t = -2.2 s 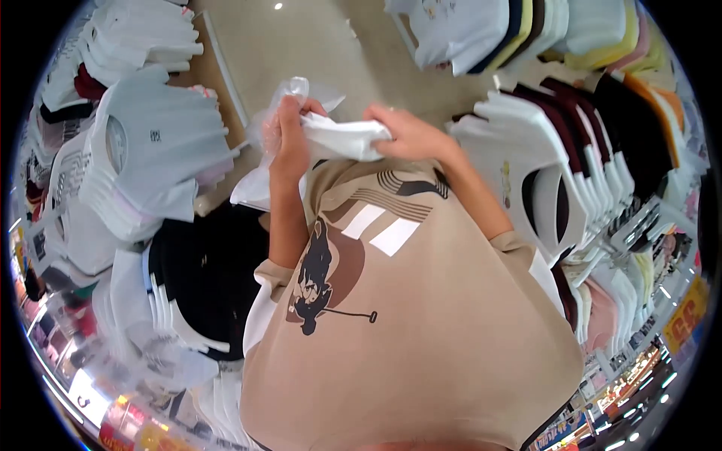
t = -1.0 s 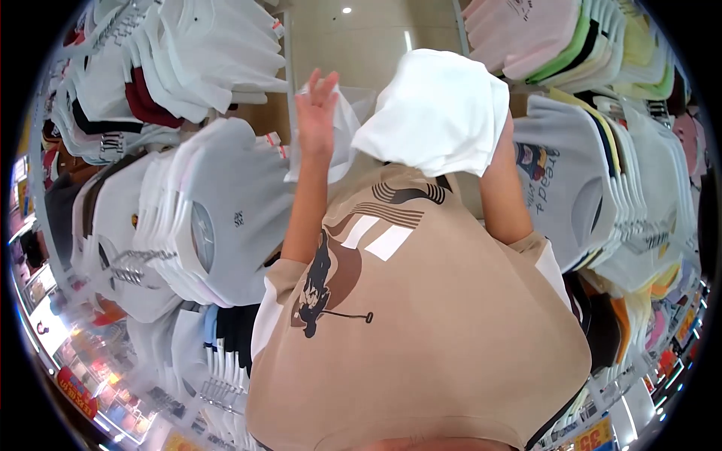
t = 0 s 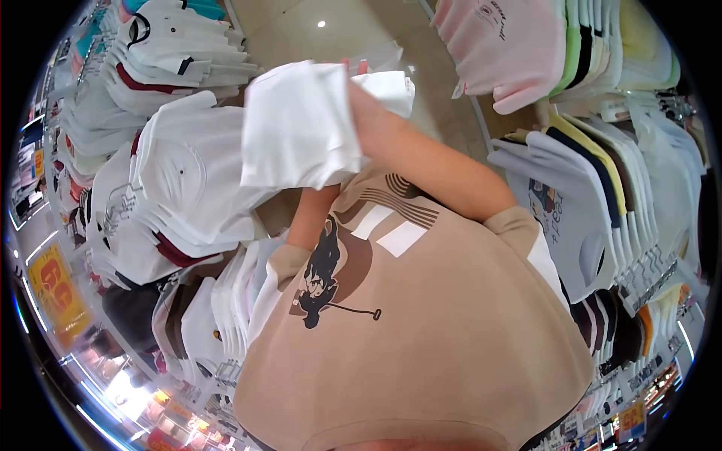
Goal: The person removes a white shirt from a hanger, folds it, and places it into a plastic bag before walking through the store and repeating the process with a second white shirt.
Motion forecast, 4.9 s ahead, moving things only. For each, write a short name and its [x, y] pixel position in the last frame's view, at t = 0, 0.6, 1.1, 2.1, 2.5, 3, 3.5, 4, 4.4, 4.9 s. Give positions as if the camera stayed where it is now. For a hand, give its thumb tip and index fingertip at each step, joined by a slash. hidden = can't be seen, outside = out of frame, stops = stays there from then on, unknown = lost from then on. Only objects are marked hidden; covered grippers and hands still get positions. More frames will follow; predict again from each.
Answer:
white folded shirt: [302, 124] [315, 14] outside outside outside outside outside outside outside [278, 6]
translucent plastic bag: [378, 59] outside outside outside outside outside outside outside outside outside
left hand: [308, 96]/[332, 67] outside unknown
right hand: [314, 69]/[282, 81] outside outside outside outside outside [240, 5]/outside [255, 0]/outside outside [287, 9]/outside

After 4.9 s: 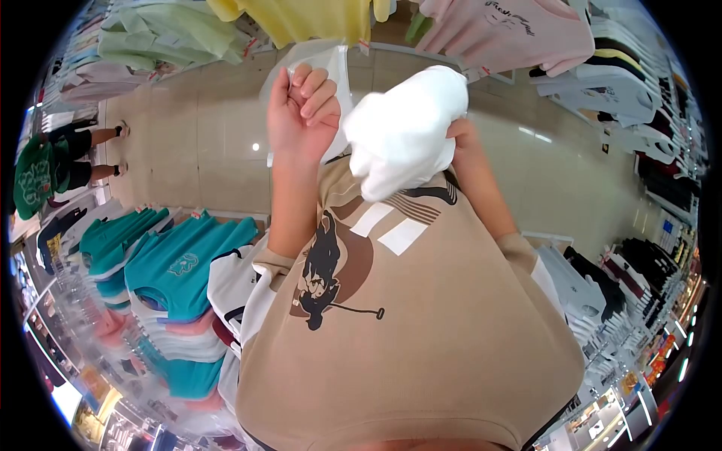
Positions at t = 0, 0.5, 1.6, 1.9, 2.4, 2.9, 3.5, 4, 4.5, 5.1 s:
white folded shirt: [404, 130] [362, 148] [315, 116] [303, 117] [329, 93] [327, 73] [327, 72] [341, 106] [413, 96] [552, 192]
translucent plastic bag: [316, 85] [297, 78] [262, 110] [246, 128] [297, 88] [317, 87] [317, 101] [349, 113] [438, 118] [560, 179]
left hand: [289, 70]/[293, 89] [288, 90]/[299, 117] [334, 85]/[361, 112] [327, 85]/[354, 110] [349, 91]/[370, 128] [381, 108]/[394, 160] [374, 123]/[379, 161] [343, 92]/[360, 130] [427, 124]/[428, 162] [562, 127]/[554, 157]
right hand: [446, 130]/[418, 102] [355, 115]/[334, 111] [333, 113]/[323, 104] [325, 118]/[314, 102] [357, 89]/[345, 89] [344, 93]/[348, 69] [338, 95]/[343, 69] [352, 107]/[346, 100] [407, 90]/[397, 82] [490, 142]/[478, 134]

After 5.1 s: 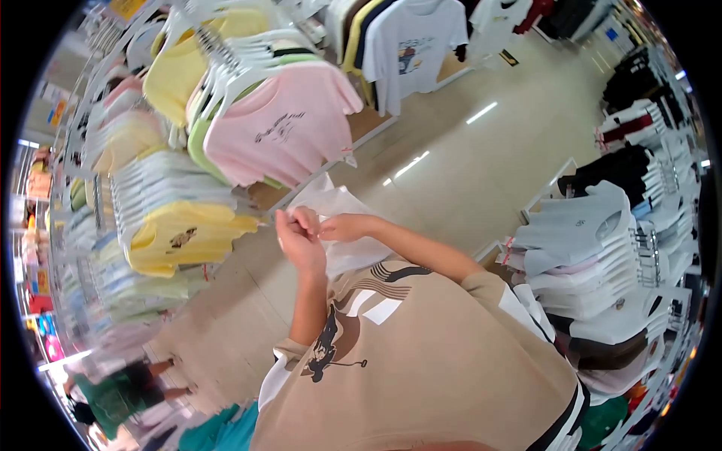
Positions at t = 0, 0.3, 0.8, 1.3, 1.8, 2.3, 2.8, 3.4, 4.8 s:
white folded shirt: [344, 242] [394, 165] [461, 86] [520, 57] [571, 54] [588, 55] [592, 42] [598, 37] [575, 3]
translucent plastic bag: [341, 225] [391, 160] [459, 83] [519, 54] [571, 54] [588, 54] [592, 41] [598, 36] [574, 2]
left hand: [278, 211]/[303, 228] [332, 127]/[348, 147] [428, 57]/[435, 75] [502, 27]/[506, 39] [559, 31]/[560, 38] [579, 37]/[580, 43] [583, 28]/[584, 33] [590, 24]/[592, 28] outside/[571, 0]
right hand: [323, 239]/[319, 240] [370, 234]/[360, 207] [464, 94]/[453, 97] [535, 91]/[536, 98] [590, 83]/[589, 86] [606, 86]/[604, 88] [607, 63]/[606, 65] [606, 53]/[605, 55] [582, 15]/[583, 17]

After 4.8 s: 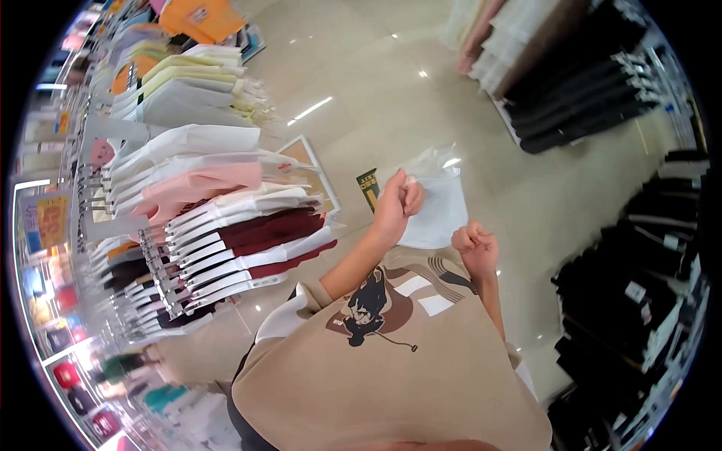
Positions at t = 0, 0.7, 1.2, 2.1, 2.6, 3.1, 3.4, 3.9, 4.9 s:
white folded shirt: [432, 214] [368, 45] [342, 3] outside outside [187, 29] [156, 53] [141, 82] [97, 133]
translucent plastic bag: [433, 205] [366, 43] [339, 2] outside outside [185, 30] [153, 55] [139, 84] [96, 134]
left hand: [401, 170]/[403, 203] [319, 36]/[333, 47] [311, 3]/[320, 8] [242, 2]/[252, 3] [207, 11]/[218, 5] [169, 47]/[178, 41] [146, 68]/[156, 60] [131, 100]/[138, 90] [90, 149]/[94, 143]
right hand: [480, 237]/[478, 242] [420, 34]/[421, 39] outside outside outside [212, 12]/[208, 13] [185, 41]/[181, 43] [157, 78]/[154, 81] [111, 115]/[111, 116]

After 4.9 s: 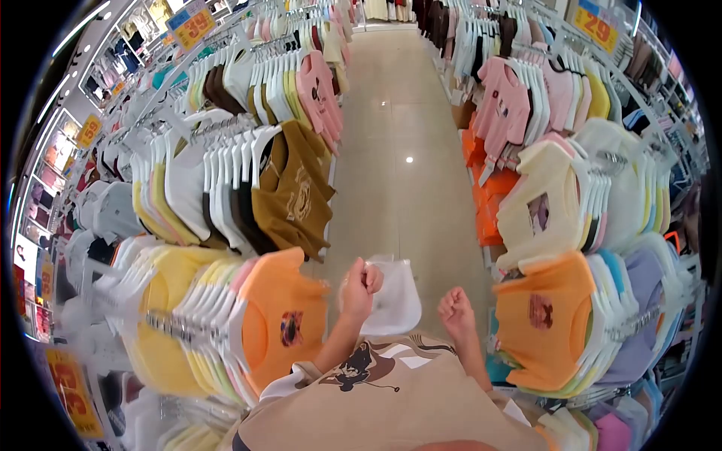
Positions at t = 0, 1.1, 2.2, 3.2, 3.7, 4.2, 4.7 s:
white folded shirt: [390, 302] [388, 133] [396, 54] [391, 24] [386, 14] [374, 6] [376, 2]
translucent plastic bag: [390, 297] [386, 130] [395, 53] [391, 24] [385, 13] [373, 6] [376, 2]
left hand: [358, 258]/[365, 285] [353, 109]/[363, 118] [371, 48]/[377, 51] [370, 19]/[377, 20] [370, 11]/[375, 12] [362, 5]/[366, 5] outside
right hand: [454, 305]/[456, 296] [429, 132]/[427, 126] [441, 57]/[439, 55] [424, 28]/[423, 27] [414, 17]/[413, 17] [397, 9]/[396, 9] [396, 3]/[395, 3]

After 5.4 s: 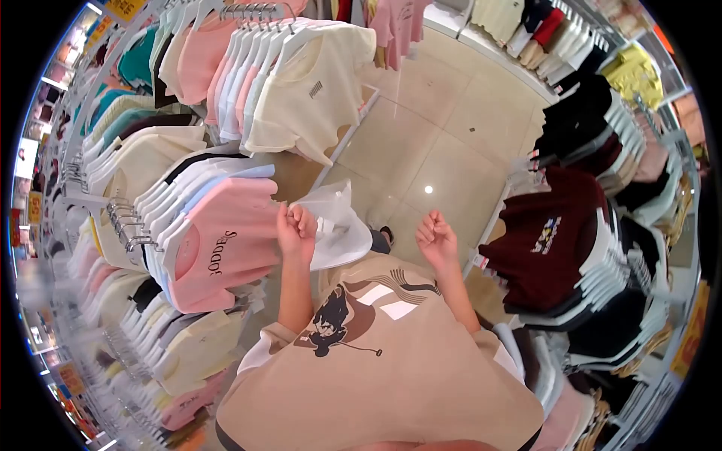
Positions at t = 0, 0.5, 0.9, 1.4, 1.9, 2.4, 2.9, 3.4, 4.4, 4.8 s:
white folded shirt: [336, 231] [306, 162] [307, 154] [290, 167] [292, 155] [282, 137] [284, 114] [298, 122] [299, 138] [307, 149]
translucent plastic bag: [335, 225] [304, 160] [302, 152] [285, 167] [286, 155] [276, 138] [281, 115] [297, 123] [298, 140] [306, 151]
cream T-shirt with small chest print: [316, 92] [316, 92] [316, 92] [316, 92] [316, 92] [305, 106] [308, 109] [320, 109] [312, 114] [320, 116]
white plastic hanger: [307, 34] [307, 34] [307, 34] [307, 34] [307, 34] [293, 42] [295, 47] [300, 45] [291, 32] [298, 31]
left hand: [285, 204]/[294, 220] [259, 166]/[271, 172] [251, 178]/[265, 169] [240, 219]/[243, 198] [250, 203]/[251, 180] [233, 181]/[243, 164] [243, 136]/[248, 124] [246, 130]/[264, 119] [248, 157]/[262, 147] [258, 162]/[271, 158]
right hand: [437, 229]/[436, 218] [397, 127]/[393, 121] [368, 81]/[364, 80] [372, 26]/[366, 22] [337, 29]/[330, 19] [327, 41]/[325, 37] [329, 44]/[330, 40] [333, 38]/[334, 34] [303, 40]/[300, 34] [312, 37]/[308, 32]

